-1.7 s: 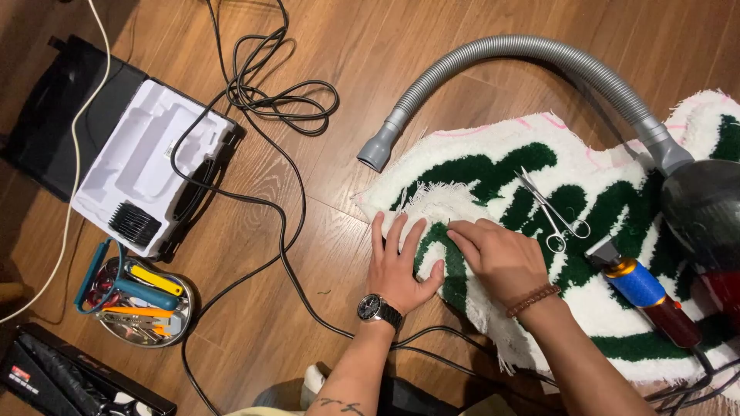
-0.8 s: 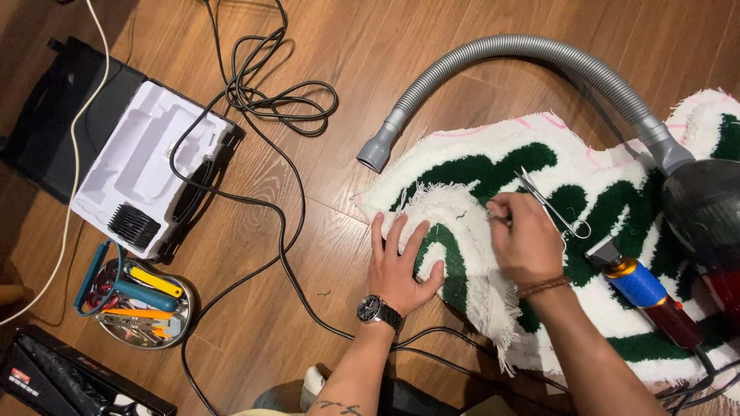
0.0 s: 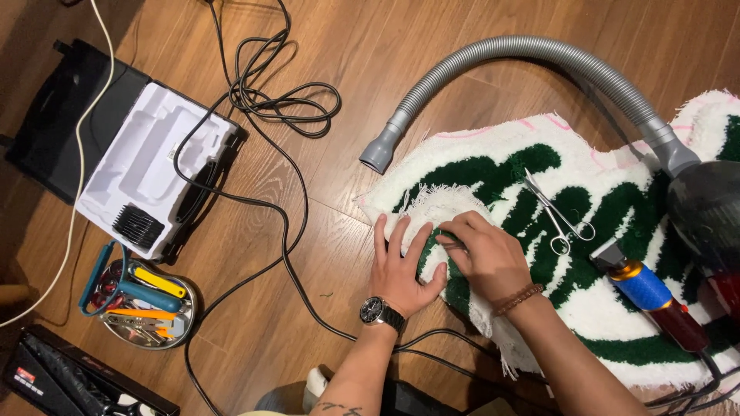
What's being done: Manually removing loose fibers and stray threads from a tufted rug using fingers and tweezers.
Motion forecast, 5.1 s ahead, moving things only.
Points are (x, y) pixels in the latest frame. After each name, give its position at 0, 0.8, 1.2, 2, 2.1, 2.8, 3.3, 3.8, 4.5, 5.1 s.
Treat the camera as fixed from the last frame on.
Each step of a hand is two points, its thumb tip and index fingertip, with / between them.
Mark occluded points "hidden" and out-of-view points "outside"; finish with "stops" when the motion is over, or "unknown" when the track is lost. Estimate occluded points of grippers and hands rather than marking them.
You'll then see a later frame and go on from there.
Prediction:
metal tweezers: (451, 237) (464, 232) (455, 248) (449, 248) (449, 249) (459, 247) (467, 245) (452, 249) (455, 247) (469, 237)
right hand: (443, 238)/(442, 232) (461, 237)/(454, 224) (443, 235)/(445, 234) (453, 250)/(448, 247) (452, 253)/(450, 250) (446, 249)/(448, 252) (452, 249)/(450, 249) (448, 252)/(444, 251) (449, 252)/(444, 250) (452, 242)/(448, 242)

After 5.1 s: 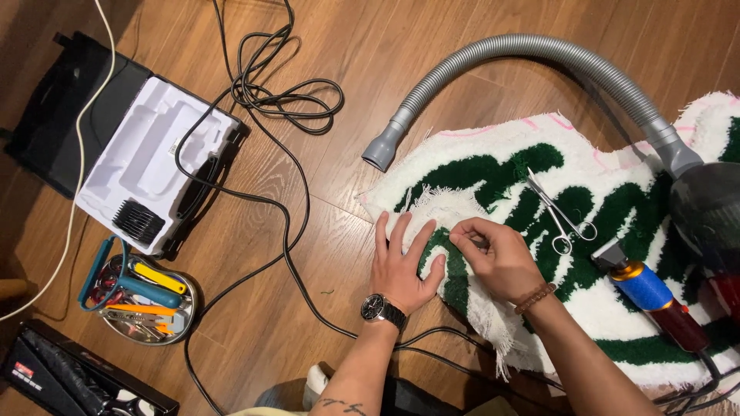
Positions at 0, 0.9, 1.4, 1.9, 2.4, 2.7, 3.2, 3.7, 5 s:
metal tweezers: (472, 236) (451, 244) (452, 244) (463, 244) (456, 245) (450, 244) (464, 239) (474, 228) (414, 318)
left hand: (441, 258)/(434, 222) (442, 257)/(435, 223) (442, 257)/(435, 223) (442, 257)/(436, 223) (442, 257)/(436, 223) (442, 257)/(435, 223) (442, 258)/(436, 222) (442, 261)/(427, 219) (370, 307)/(349, 274)
right hand: (455, 241)/(451, 241) (452, 246)/(449, 248) (452, 245)/(448, 249) (457, 249)/(450, 244) (453, 249)/(449, 248) (450, 245)/(449, 248) (454, 244)/(449, 239) (461, 232)/(461, 223) (399, 322)/(397, 296)

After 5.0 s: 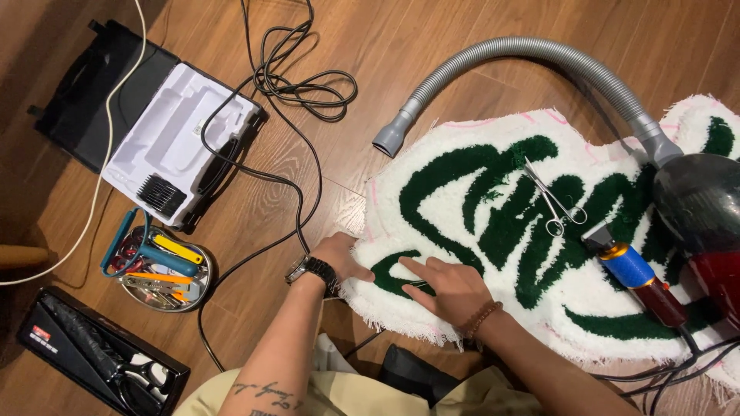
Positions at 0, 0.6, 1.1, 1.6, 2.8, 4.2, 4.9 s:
metal tweezers: (419, 283) (408, 231) (415, 243) (419, 253) (445, 252) (458, 263) (466, 267)
left hand: (375, 280)/(355, 252) (370, 270)/(352, 256) (367, 272)/(353, 256) (369, 267)/(358, 249) (419, 270)/(399, 240) (419, 253)/(413, 236) (419, 253)/(412, 240)
right hand: (405, 286)/(403, 264) (401, 237)/(380, 241) (412, 265)/(388, 268) (422, 278)/(396, 287) (455, 256)/(446, 245) (438, 271)/(437, 256) (447, 273)/(443, 262)

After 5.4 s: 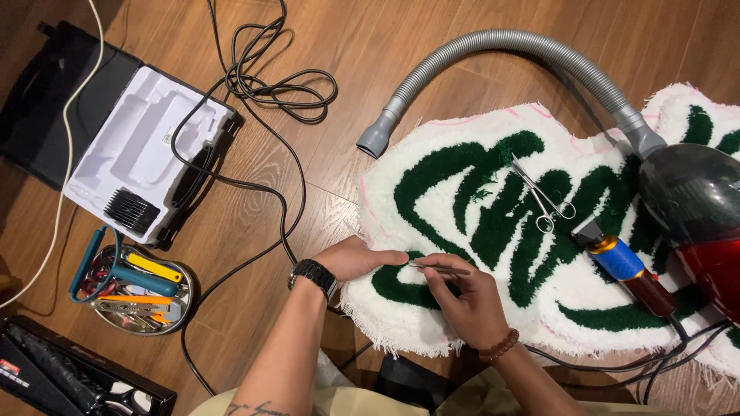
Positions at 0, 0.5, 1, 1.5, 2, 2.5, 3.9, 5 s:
white and green tufted rug: (540, 233) (540, 234) (542, 235) (558, 241) (563, 241) (585, 244) (538, 226) (537, 226)
metal tweezers: (441, 267) (431, 268) (424, 275) (468, 259) (511, 243) (553, 228) (447, 231) (449, 226)
left hand: (401, 259)/(384, 264) (401, 258)/(390, 259) (391, 223)/(395, 245) (484, 279)/(467, 232) (505, 279)/(492, 240) (466, 250)/(457, 212) (433, 248)/(414, 208) (433, 250)/(413, 209)
right hand: (423, 278)/(417, 264) (435, 272)/(413, 267) (418, 292)/(413, 270) (497, 250)/(496, 228) (519, 231)/(511, 221) (555, 219)/(533, 218) (437, 233)/(428, 226) (437, 229)/(427, 220)

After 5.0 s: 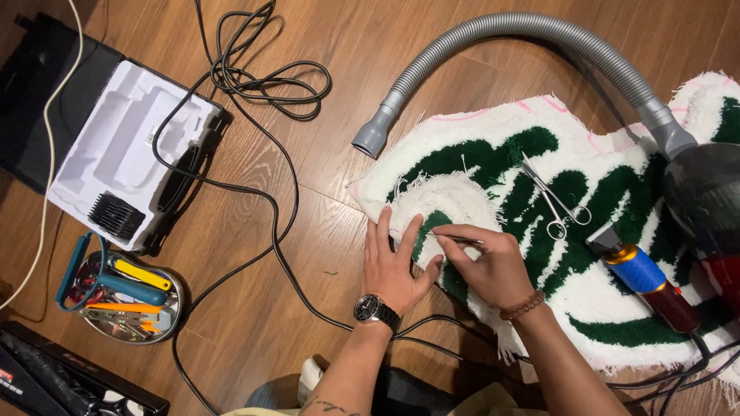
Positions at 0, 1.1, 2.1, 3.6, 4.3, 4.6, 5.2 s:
metal tweezers: (458, 238) (449, 246) (440, 240) (450, 237) (446, 242) (445, 241) (454, 236)

